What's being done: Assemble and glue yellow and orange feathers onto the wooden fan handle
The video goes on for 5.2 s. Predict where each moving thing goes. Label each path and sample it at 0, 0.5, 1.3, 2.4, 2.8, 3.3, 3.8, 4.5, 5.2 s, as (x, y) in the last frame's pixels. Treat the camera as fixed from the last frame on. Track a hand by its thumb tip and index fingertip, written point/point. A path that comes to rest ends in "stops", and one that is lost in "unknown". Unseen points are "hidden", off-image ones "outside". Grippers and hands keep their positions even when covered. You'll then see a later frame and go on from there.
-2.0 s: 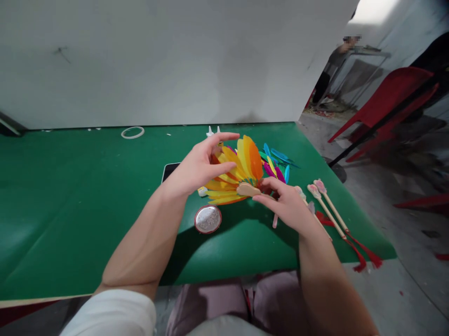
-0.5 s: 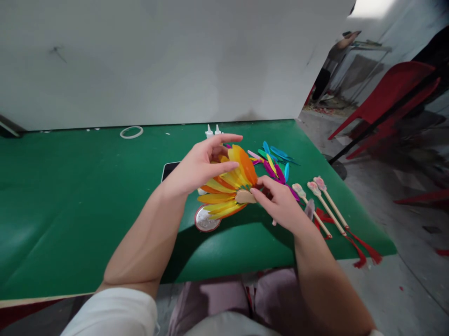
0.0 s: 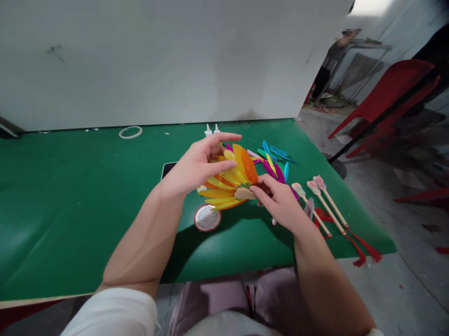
yellow and orange feather fan with wooden handle: (236, 183) (237, 182) (236, 184) (236, 184) (234, 187) (235, 182) (267, 145) (273, 149) (275, 150)
left hand: (237, 163)/(242, 138) (235, 164)/(241, 137) (241, 165)/(244, 146) (246, 167)/(246, 147) (246, 170)/(248, 140) (244, 167)/(246, 139) (219, 134)/(233, 124) (252, 160)/(242, 145) (254, 163)/(244, 152)
right hand: (252, 189)/(254, 191) (253, 188)/(254, 188) (252, 189)/(253, 189) (253, 188)/(254, 192) (251, 190)/(252, 197) (255, 193)/(253, 190) (273, 174)/(279, 158) (269, 172)/(268, 171) (270, 173)/(269, 172)

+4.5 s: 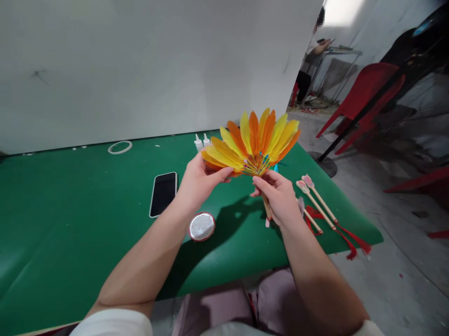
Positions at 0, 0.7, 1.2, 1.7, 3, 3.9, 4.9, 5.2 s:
yellow and orange feather fan with wooden handle: (255, 155) (257, 156) (257, 155) (255, 156) (248, 161) (242, 164) (241, 164) (238, 167)
left hand: (236, 167)/(227, 153) (238, 170)/(229, 160) (238, 171)/(231, 163) (235, 169)/(229, 160) unknown
right hand: (254, 177)/(254, 176) (255, 177)/(255, 177) (255, 178)/(256, 179) (255, 178)/(256, 181) (248, 179)/(249, 182) (241, 184)/(244, 186) (243, 183)/(246, 188) (240, 187)/(240, 188)

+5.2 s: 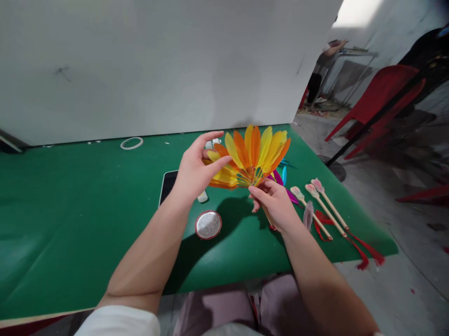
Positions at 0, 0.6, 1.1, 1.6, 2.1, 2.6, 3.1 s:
yellow and orange feather fan with wooden handle: (250, 167) (252, 169) (244, 174) (241, 177) (245, 198) stops
left hand: (231, 159)/(224, 134) (235, 164)/(232, 142) (230, 163)/(225, 133) (198, 150)/(194, 134) (194, 216)/(198, 208) (215, 236)/(207, 208) (217, 228)/(209, 201)
right hand: (251, 187)/(250, 188) (255, 183)/(253, 187) (247, 192)/(243, 190) (258, 193)/(253, 178) (250, 213)/(249, 202) (248, 213)/(246, 200) (282, 202)/(286, 211)

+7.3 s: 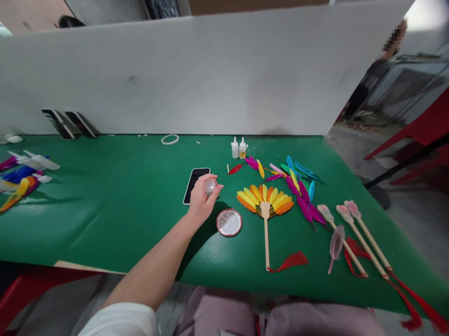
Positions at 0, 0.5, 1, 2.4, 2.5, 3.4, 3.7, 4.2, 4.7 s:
white glue bottle with yellow label: (210, 187) (200, 161) (231, 147) (261, 187) (262, 185) (263, 176) (262, 170) (248, 175) (251, 167)
slim pink tweezers: hidden hidden hidden (281, 206) (285, 205) (308, 201) (311, 202) (304, 201) (302, 202)
left hand: (220, 186)/(215, 178) (220, 159)/(207, 140) (251, 158)/(245, 147) (270, 162)/(282, 183) (268, 157)/(276, 182) (286, 176)/(268, 181) (265, 151)/(272, 162) (261, 149)/(266, 165) (255, 138)/(268, 158)

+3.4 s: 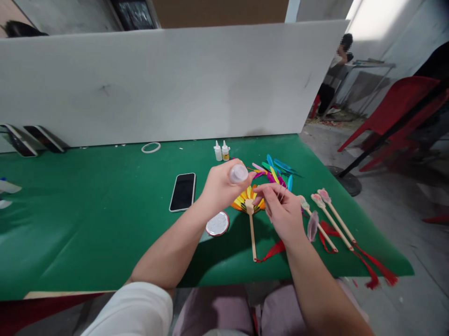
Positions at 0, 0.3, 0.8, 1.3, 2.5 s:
white glue bottle with yellow label: (239, 175) (236, 170) (223, 176) (226, 169) (227, 173)
slim pink tweezers: (278, 193) (281, 193) (275, 194) (274, 194) (266, 197)
left hand: (257, 173)/(243, 179) (236, 153)/(246, 162) (232, 152)/(239, 165) (226, 142)/(240, 159) (232, 150)/(229, 163)
right hand: (264, 188)/(253, 190) (266, 186)/(256, 190) (260, 187)/(251, 192) (259, 189)/(249, 193) (251, 193)/(248, 206)

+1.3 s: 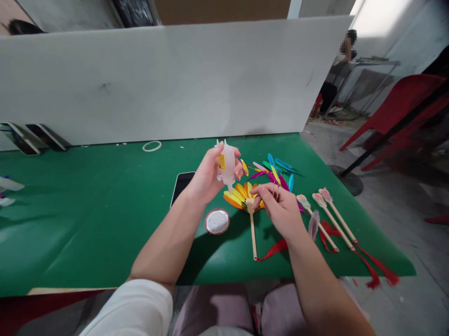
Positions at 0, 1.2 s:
left hand: (227, 140)/(241, 157) (233, 148)/(230, 161)
right hand: (260, 187)/(250, 192) (252, 192)/(248, 205)

